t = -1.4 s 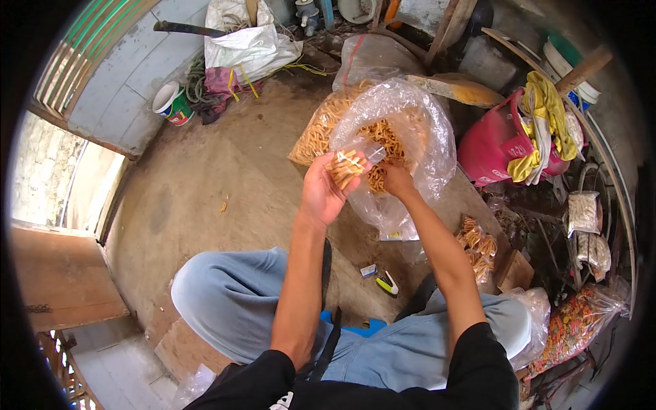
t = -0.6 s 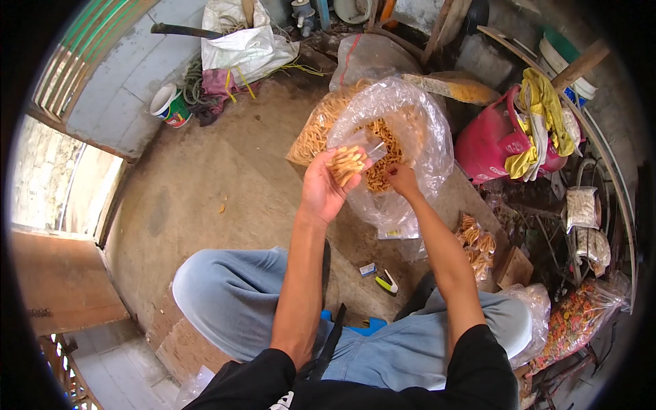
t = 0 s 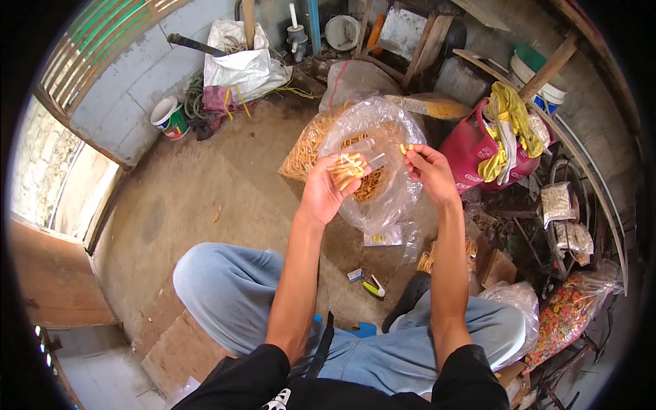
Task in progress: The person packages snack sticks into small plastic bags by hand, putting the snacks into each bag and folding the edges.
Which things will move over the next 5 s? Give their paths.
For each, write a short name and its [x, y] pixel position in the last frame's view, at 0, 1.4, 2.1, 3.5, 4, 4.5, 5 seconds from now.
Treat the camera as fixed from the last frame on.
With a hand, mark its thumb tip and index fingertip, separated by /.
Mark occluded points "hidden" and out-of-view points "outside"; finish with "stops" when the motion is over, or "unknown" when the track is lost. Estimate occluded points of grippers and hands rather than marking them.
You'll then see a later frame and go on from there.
small clear bag of snack sticks: [353, 167] [370, 188] [373, 184] [366, 175] [375, 181] [382, 182] [381, 188]
left hand: [333, 154]/[356, 155] [368, 184]/[371, 168] [381, 187]/[380, 171] [373, 170]/[374, 158] [381, 178]/[382, 162] [391, 185]/[392, 170] [396, 193]/[396, 181]
right hand: [410, 152]/[405, 152] [401, 187]/[399, 175] [394, 174]/[394, 166] [412, 169]/[393, 164] [401, 183]/[398, 172] [411, 172]/[408, 162] [405, 174]/[405, 169]

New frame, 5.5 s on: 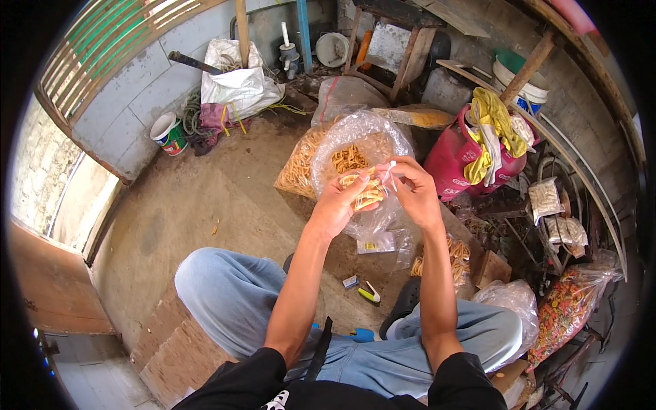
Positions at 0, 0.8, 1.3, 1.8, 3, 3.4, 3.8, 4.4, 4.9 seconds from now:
small clear bag of snack sticks: [365, 190] [374, 189] [372, 199] [336, 179] [335, 172] [352, 178] [373, 199] [372, 212] [362, 201]
yellow snack stick: hidden hidden hidden hidden hidden [395, 148] [393, 172] hidden hidden
left hand: [362, 172]/[374, 173] [360, 173]/[372, 169] [369, 191]/[369, 184] [341, 185]/[343, 177] [344, 187]/[340, 169] [359, 199]/[359, 176] [375, 223]/[380, 196] [375, 234]/[379, 207] [373, 223]/[375, 198]
right hand: [388, 177]/[382, 165] [394, 178]/[393, 171] [384, 184]/[384, 177] [378, 165]/[376, 155] [361, 196]/[365, 196] [406, 150]/[407, 146] [412, 169]/[411, 163] [387, 201]/[385, 194] [377, 204]/[377, 190]

